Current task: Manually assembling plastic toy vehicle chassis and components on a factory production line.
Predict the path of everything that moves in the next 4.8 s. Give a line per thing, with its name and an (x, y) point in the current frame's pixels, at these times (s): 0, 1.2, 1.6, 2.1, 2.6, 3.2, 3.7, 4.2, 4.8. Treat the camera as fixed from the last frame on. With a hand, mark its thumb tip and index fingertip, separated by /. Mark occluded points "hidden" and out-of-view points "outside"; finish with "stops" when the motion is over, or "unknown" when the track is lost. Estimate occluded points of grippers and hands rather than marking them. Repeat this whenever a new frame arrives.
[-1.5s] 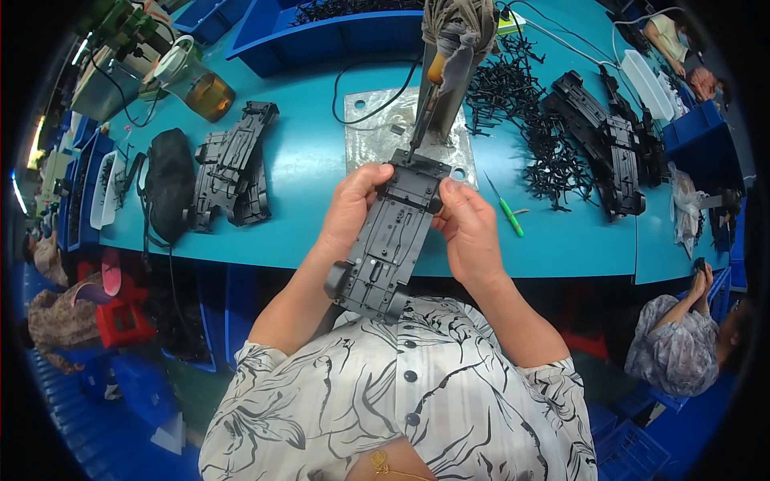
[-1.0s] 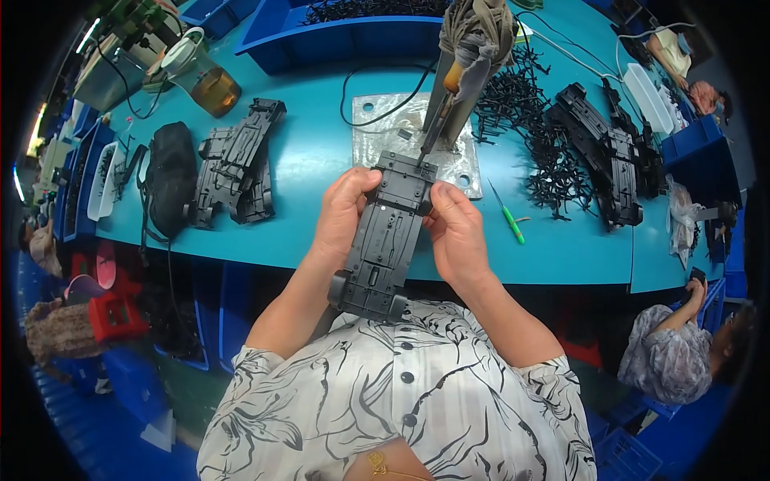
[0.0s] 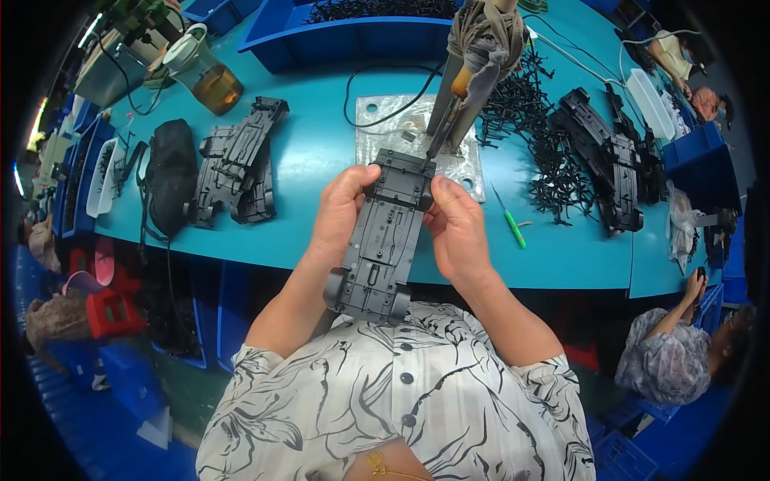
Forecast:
black plastic toy car chassis: (385, 236) (382, 236) (381, 236) (385, 238) (382, 236) (384, 237) (389, 243) (394, 251) (385, 262)
left hand: (371, 169)/(385, 178) (371, 167)/(390, 178) (372, 166)/(390, 177) (372, 169)/(389, 178) (371, 165)/(387, 176) (372, 167)/(388, 179) (373, 182)/(383, 188) (385, 203)/(388, 202) (377, 205)/(377, 217)

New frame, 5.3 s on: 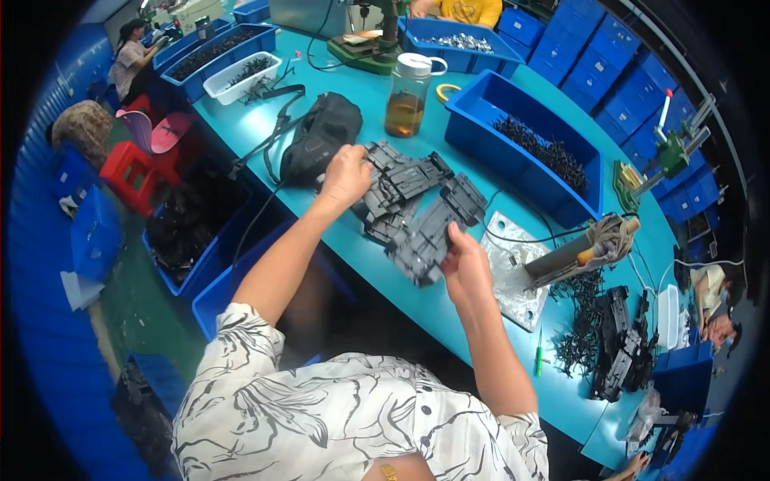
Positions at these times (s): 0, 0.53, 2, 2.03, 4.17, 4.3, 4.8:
black plastic toy car chassis: (436, 228) (430, 213) (367, 285) (358, 286) hidden hidden hidden
black plastic toy car chassis: (387, 180) (362, 173) (375, 240) (371, 243) hidden hidden hidden
black plastic toy car chassis: (387, 216) (403, 210) (411, 235) (412, 238) hidden hidden hidden
left hand: (374, 165)/(369, 158) (379, 184)/(371, 170) (365, 280)/(370, 246) (355, 281)/(365, 246) (326, 297)/(327, 293) (342, 289)/(343, 282) (380, 316)/(382, 303)
right hand: (453, 224)/(445, 226) (439, 203)/(438, 206) (398, 301)/(425, 262) (397, 301)/(421, 261) (465, 365)/(464, 356) (546, 371)/(548, 365) (599, 369)/(626, 365)

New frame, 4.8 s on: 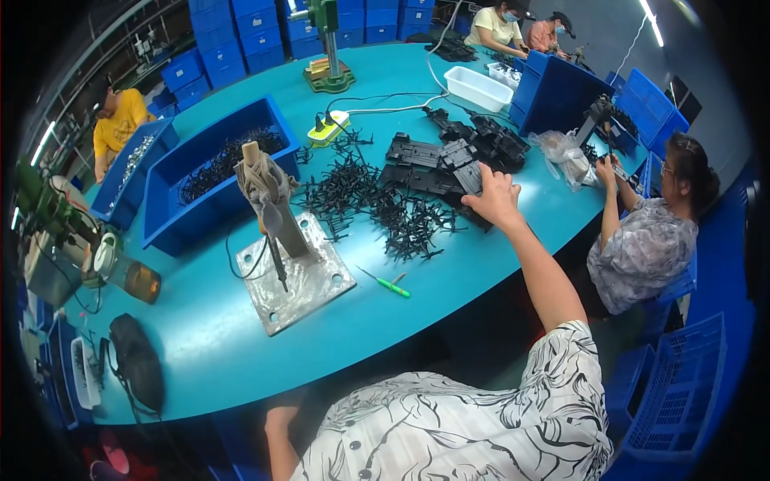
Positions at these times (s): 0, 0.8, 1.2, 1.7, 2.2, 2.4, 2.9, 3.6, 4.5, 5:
black plastic toy car chassis: (470, 178) (416, 290) (338, 354) (291, 353) (295, 354) (296, 354) (295, 352) (293, 351) (288, 352) (285, 354)
small black plastic axle part: hidden hidden hidden hidden hidden hidden hidden (363, 244) (367, 270) (356, 258)
left hand: (303, 391)/(294, 381) (366, 375)/(365, 345) (340, 361)/(346, 347) (277, 356)/(279, 342) (284, 357)/(287, 343) stops
right hand: (466, 202)/(483, 166) (440, 300)/(410, 287) (380, 343)/(378, 344) (411, 217)/(413, 215) (411, 206)/(410, 207) (408, 204)/(405, 203) (408, 198)/(403, 196) (391, 204)/(391, 197) (369, 245)/(371, 249) (365, 242)/(361, 236)

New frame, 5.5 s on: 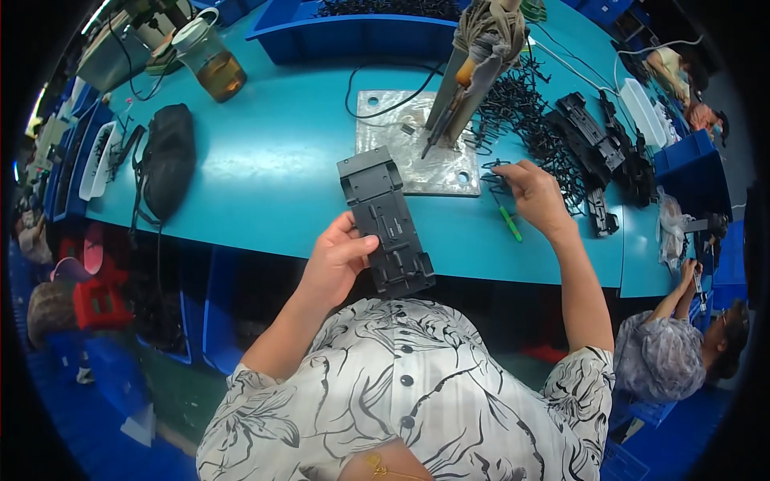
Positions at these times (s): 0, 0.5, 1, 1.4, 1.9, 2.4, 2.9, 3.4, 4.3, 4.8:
black plastic toy car chassis: (386, 224) (335, 243) (343, 256) (371, 230) (376, 214) (383, 214) (388, 208) (388, 204) (375, 208) (376, 215)
small black plastic axle part: (494, 178) (501, 183) (421, 261) (417, 236) (424, 237) (401, 237) (403, 239) (398, 249) (390, 258) (390, 266)
left hand: (375, 237)/(378, 213) (326, 228)/(337, 219) (348, 236)/(364, 234) (335, 195)/(338, 177) (362, 229)/(370, 229) (372, 235)/(378, 232) (373, 237)/(385, 228) (378, 241)/(386, 233) (367, 247)/(369, 236) (370, 259)/(367, 247)
right hand: (521, 185)/(502, 171) (518, 186)/(506, 173) (427, 257)/(408, 247) (412, 247)/(402, 239) (428, 242)/(422, 229) (423, 255)/(413, 244) (419, 262)/(408, 250) (417, 266)/(402, 255) (401, 258)/(403, 259) (399, 262)/(404, 268)

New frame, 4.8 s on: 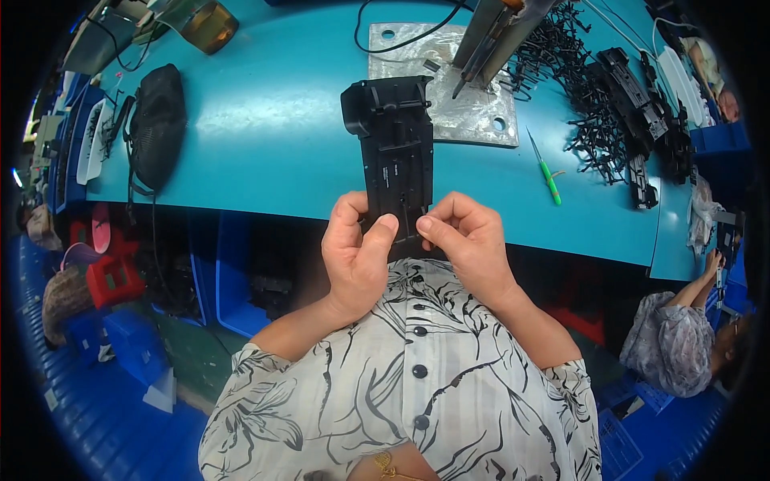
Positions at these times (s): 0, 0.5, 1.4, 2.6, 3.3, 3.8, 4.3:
black plastic toy car chassis: (395, 166) (395, 170) (419, 165) (455, 180) (475, 194) (468, 176) (469, 163)
small black plastic axle part: (411, 226) (410, 230) (404, 234) (426, 235) hidden hidden hidden
left hand: (388, 220)/(384, 205) (387, 226)/(385, 213) (377, 223)/(369, 211) (410, 219)/(403, 224) (446, 249)/(443, 207) (393, 155)/(437, 175) (394, 129)/(440, 157)
right hand: (423, 222)/(429, 230) (420, 226)/(427, 235) (419, 235)/(422, 225) (437, 245)/(440, 230) (476, 229)/(458, 225) (475, 205)/(468, 223) (475, 181)/(464, 183)

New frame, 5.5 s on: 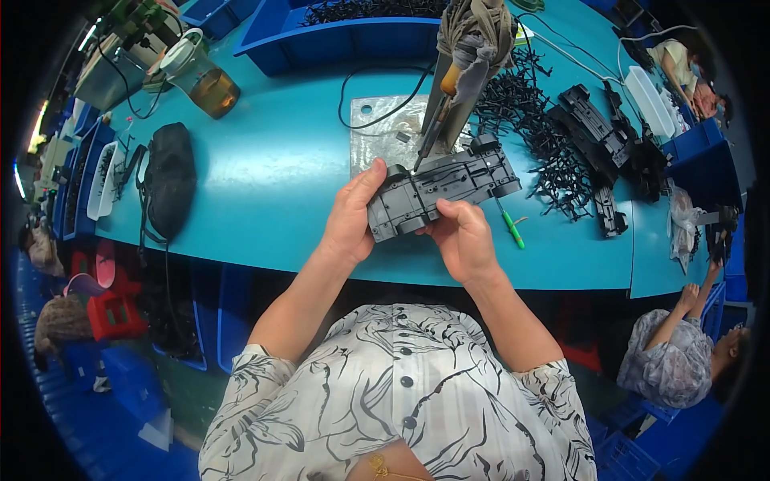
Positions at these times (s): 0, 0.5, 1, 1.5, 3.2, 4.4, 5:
black plastic toy car chassis: (440, 188) (441, 185) (441, 184) (441, 184) (431, 181) (431, 172) (430, 173)
left hand: (376, 159)/(400, 174) (378, 153)/(401, 164) (380, 150)/(402, 160) (379, 149)/(403, 159) (370, 144)/(396, 153) (369, 130)/(393, 149) (369, 134)/(393, 149)
right hand: (445, 201)/(425, 198) (445, 196)/(423, 192) (445, 195)/(426, 191) (444, 196)/(424, 193) (437, 191)/(420, 196) (434, 183)/(420, 186) (431, 183)/(417, 185)

